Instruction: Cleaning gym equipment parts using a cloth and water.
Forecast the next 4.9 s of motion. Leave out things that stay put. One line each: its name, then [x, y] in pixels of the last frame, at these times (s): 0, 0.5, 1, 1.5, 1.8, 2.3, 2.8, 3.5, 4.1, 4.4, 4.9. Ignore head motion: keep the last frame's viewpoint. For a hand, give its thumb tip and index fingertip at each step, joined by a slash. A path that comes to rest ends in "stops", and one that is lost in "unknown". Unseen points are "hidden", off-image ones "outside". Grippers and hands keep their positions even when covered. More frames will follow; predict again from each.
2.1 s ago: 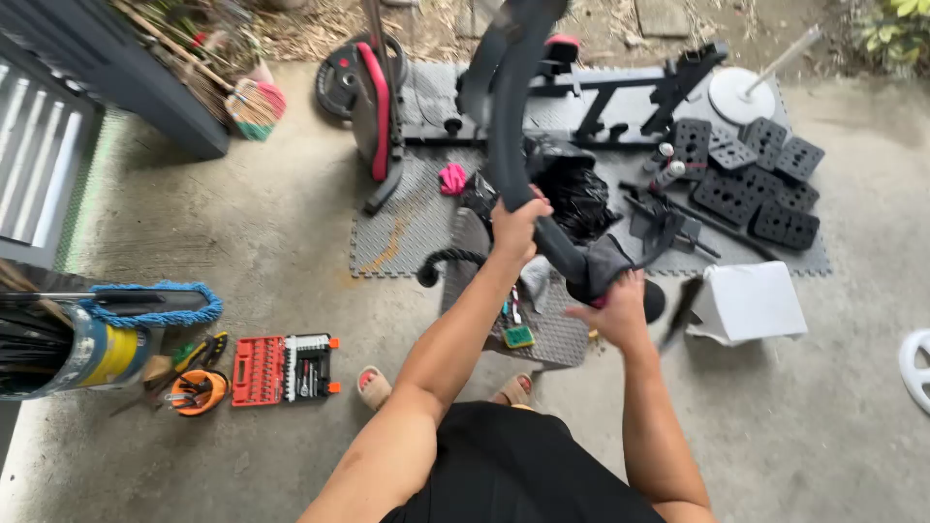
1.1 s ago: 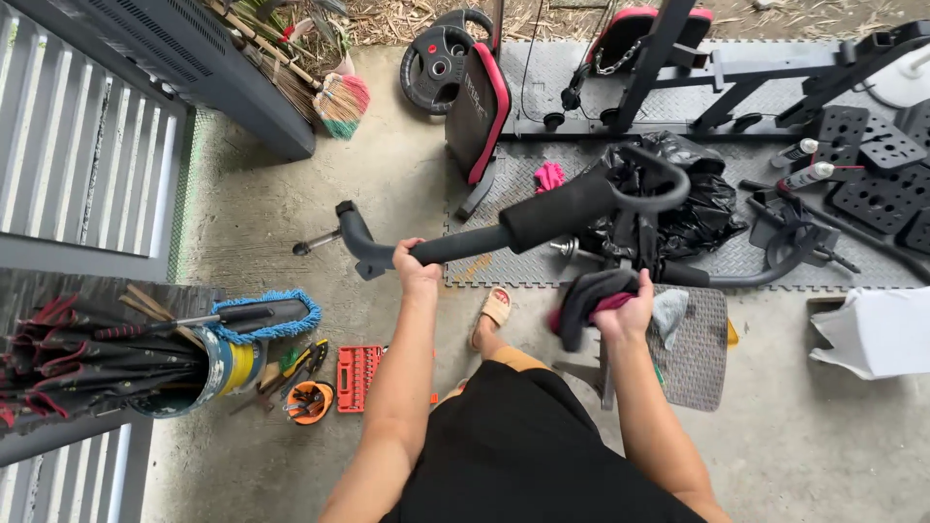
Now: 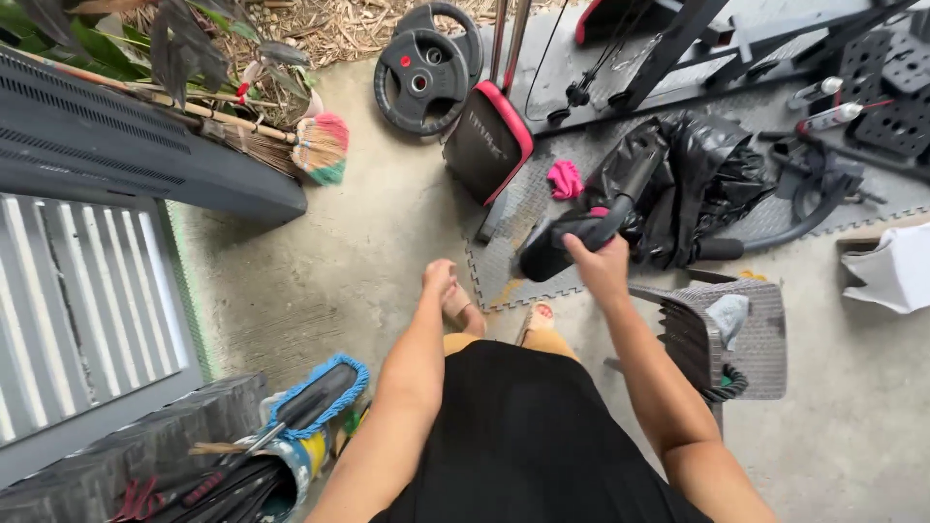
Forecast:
black curved gym arm with foam pad: [543, 259] [573, 212] [564, 172] [571, 142] [590, 154] [602, 117] [598, 81] [605, 79] [626, 90] stops
gray and pink cloth: [584, 228] [603, 174] [593, 112] [604, 75] [665, 59] [697, 3] outside outside [628, 98] [599, 138] [602, 220]
left hand: [454, 261]/[451, 258] [475, 224]/[469, 219] [524, 179]/[517, 175] [524, 102]/[519, 98] [544, 91]/[541, 87] [574, 91]/[571, 89] [577, 93]/[574, 92] [574, 98]/[569, 97] [581, 114]/[578, 111] [567, 145]/[571, 138] [583, 211]/[588, 214]
right hand: [566, 235]/[574, 229] [608, 181]/[619, 176] [593, 110]/[603, 109] [579, 55]/[594, 63] [655, 47]/[664, 63] outside outside [691, 5]/outside [630, 96]/[633, 88] [603, 151]/[618, 130] [607, 234]/[622, 213]

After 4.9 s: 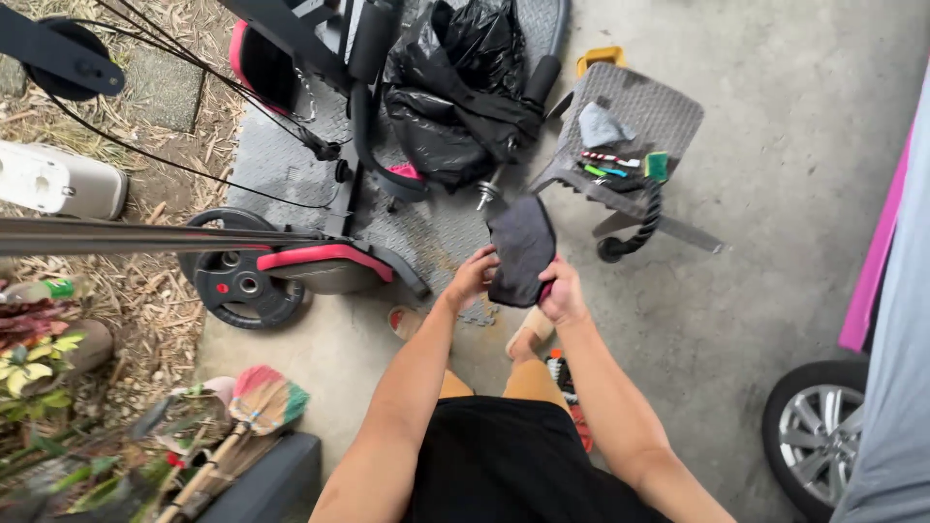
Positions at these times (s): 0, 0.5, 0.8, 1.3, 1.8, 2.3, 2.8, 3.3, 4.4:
black curved gym arm with foam pad: [558, 41] [558, 41] [558, 41] [558, 41] [558, 41] [558, 41] [558, 41] [558, 41] [567, 22]
gray and pink cloth: [520, 253] [702, 304] [813, 256] outside outside outside outside outside outside
left hand: [499, 260]/[501, 244] [666, 284]/[677, 265] [773, 227]/[777, 197] [863, 199]/[849, 178] outside outside outside outside [575, 17]/[568, 34]
right hand: [545, 276]/[528, 240] [747, 328]/[717, 280] [872, 300]/[851, 259] outside outside outside outside outside outside

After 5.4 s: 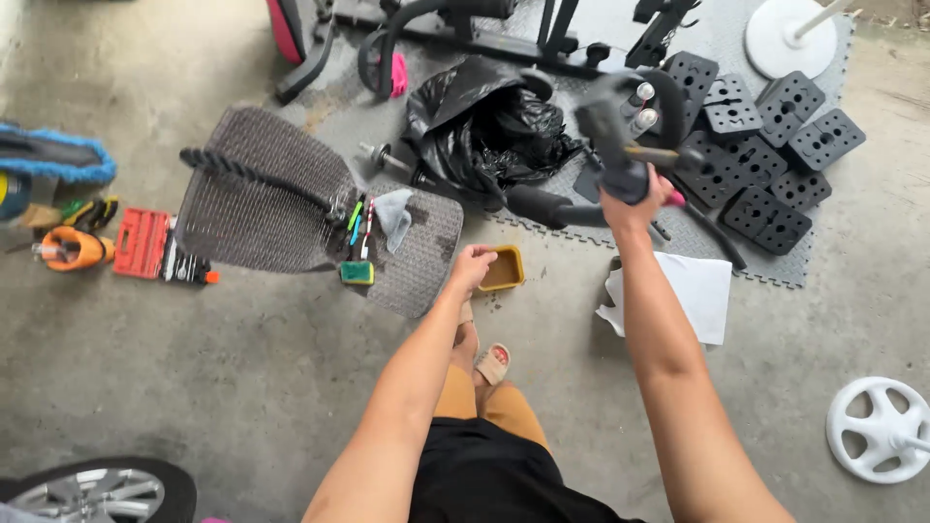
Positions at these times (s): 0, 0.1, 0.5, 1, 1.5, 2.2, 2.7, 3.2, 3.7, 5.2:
black curved gym arm with foam pad: [584, 216] [580, 213] [548, 115] [566, 74] [632, 75] [590, 246] [408, 324] [257, 292] [226, 236] outside
gray and pink cloth: [628, 182] [599, 177] [533, 157] [542, 74] [570, 55] [548, 174] [445, 209] [397, 214] [431, 238] [140, 90]
left hand: [498, 259]/[492, 254] [496, 255]/[491, 250] [482, 238]/[477, 234] [477, 122]/[452, 114] [482, 131]/[470, 120] [437, 237]/[429, 228] [398, 306]/[398, 300] [192, 285]/[239, 281] [37, 131]/[81, 126] outside
right hand: [605, 177]/[644, 159] [579, 177]/[599, 151] [528, 160]/[529, 148] [541, 94]/[546, 50] [571, 74]/[578, 45] [537, 191]/[555, 159] [428, 225]/[434, 183] [388, 210]/[389, 197] [444, 223]/[444, 212] [178, 49]/[228, 33]

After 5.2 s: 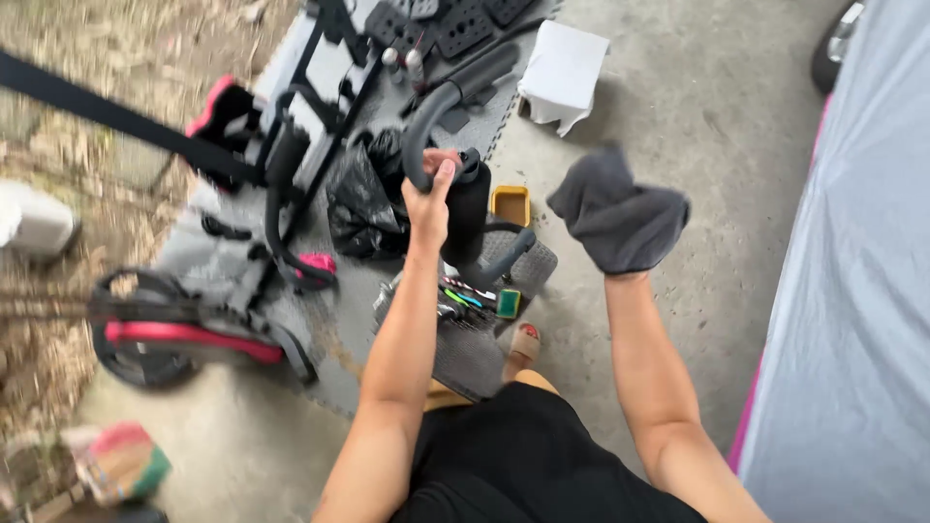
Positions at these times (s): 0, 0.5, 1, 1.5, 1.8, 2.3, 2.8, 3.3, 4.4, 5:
black curved gym arm with foam pad: [472, 261] [442, 270] [446, 265] [445, 266] [446, 265] [448, 265] [444, 274] [441, 271] [456, 260] [482, 249]
gray and pink cloth: [619, 212] [537, 102] [512, 127] [532, 191] [539, 184] [545, 152] [570, 203] [530, 214] [548, 255] [555, 218]
left hand: [450, 167]/[448, 159] [446, 171]/[454, 165] [446, 160]/[456, 166] [436, 168]/[445, 181] [433, 166]/[441, 186] [449, 153]/[454, 167] [452, 151]/[456, 167] [434, 145]/[469, 172] [483, 129]/[490, 140] [515, 162]/[533, 159]
right hand: [610, 156]/[585, 132] [587, 90]/[574, 75] [571, 149]/[611, 128] [495, 166]/[509, 152] [501, 168]/[516, 150] [520, 147]/[532, 145] [537, 195]/[545, 177] [458, 199]/[473, 177] [532, 227]/[551, 228] [557, 170]/[554, 168]

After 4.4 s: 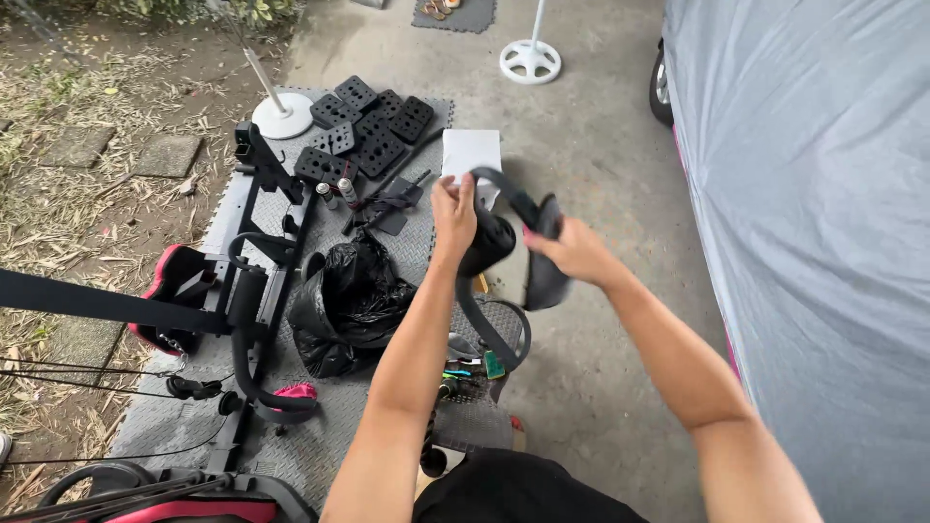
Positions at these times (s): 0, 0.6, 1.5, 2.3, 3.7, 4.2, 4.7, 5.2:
black curved gym arm with foam pad: [466, 293] [487, 274] [509, 273] [514, 258] [492, 270] [500, 262] [491, 281] [488, 272]
gray and pink cloth: [543, 261] [539, 227] [532, 215] [498, 186] [500, 202] [494, 218] [499, 184] [487, 183]
left hand: [457, 180]/[464, 189] [493, 194]/[504, 192] [500, 198]/[487, 178] [493, 208]/[476, 188] [480, 204]/[455, 191] [479, 210]/[457, 188] [487, 204]/[461, 194] [471, 201]/[447, 186]
right hand: [523, 241]/[537, 241] [529, 189]/[524, 190] [562, 200]/[559, 186] [497, 156]/[496, 148] [479, 214]/[491, 188] [498, 226]/[491, 197] [475, 202]/[488, 172] [467, 202]/[466, 187]

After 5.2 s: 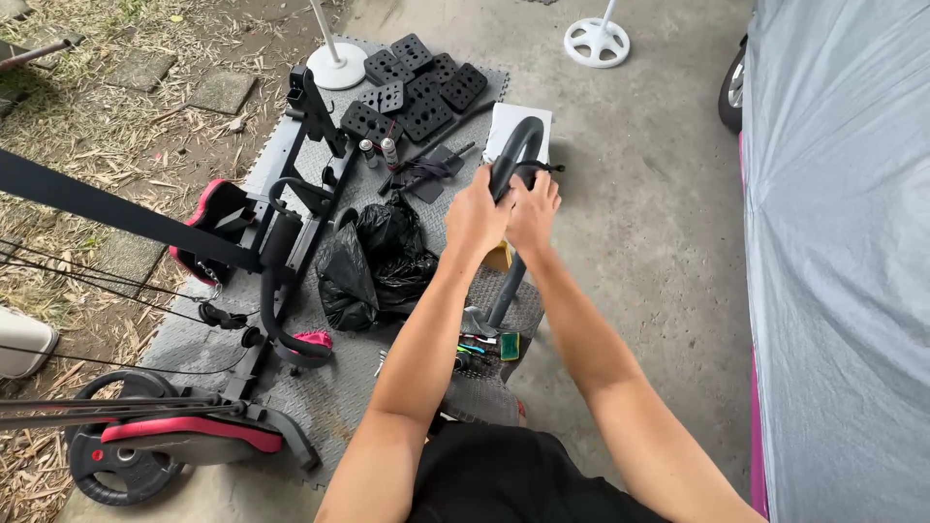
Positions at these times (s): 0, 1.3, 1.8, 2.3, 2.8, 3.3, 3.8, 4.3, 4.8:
black curved gym arm with foam pad: [517, 267] [527, 245] [517, 244] [507, 243] [486, 266] [513, 242] [525, 240] [561, 228] [549, 261]
gray and pink cloth: [535, 176] [520, 172] [631, 192] [529, 286] [496, 270] [504, 247] [521, 246] [550, 246] [597, 210]
left hand: [516, 193]/[493, 173] [497, 183]/[482, 186] [438, 191]/[433, 201] [408, 225]/[397, 232] [326, 312]/[308, 301] [305, 312]/[276, 279] [435, 342]/[440, 297] [467, 352]/[452, 309] [453, 354]/[427, 313]
right hand: [510, 192]/[512, 176] [521, 175]/[543, 144] [656, 176]/[612, 167] [551, 261]/[534, 258] [486, 253]/[468, 250] [502, 237]/[491, 233] [517, 242]/[516, 227] [533, 246]/[542, 228] [589, 188]/[586, 191]

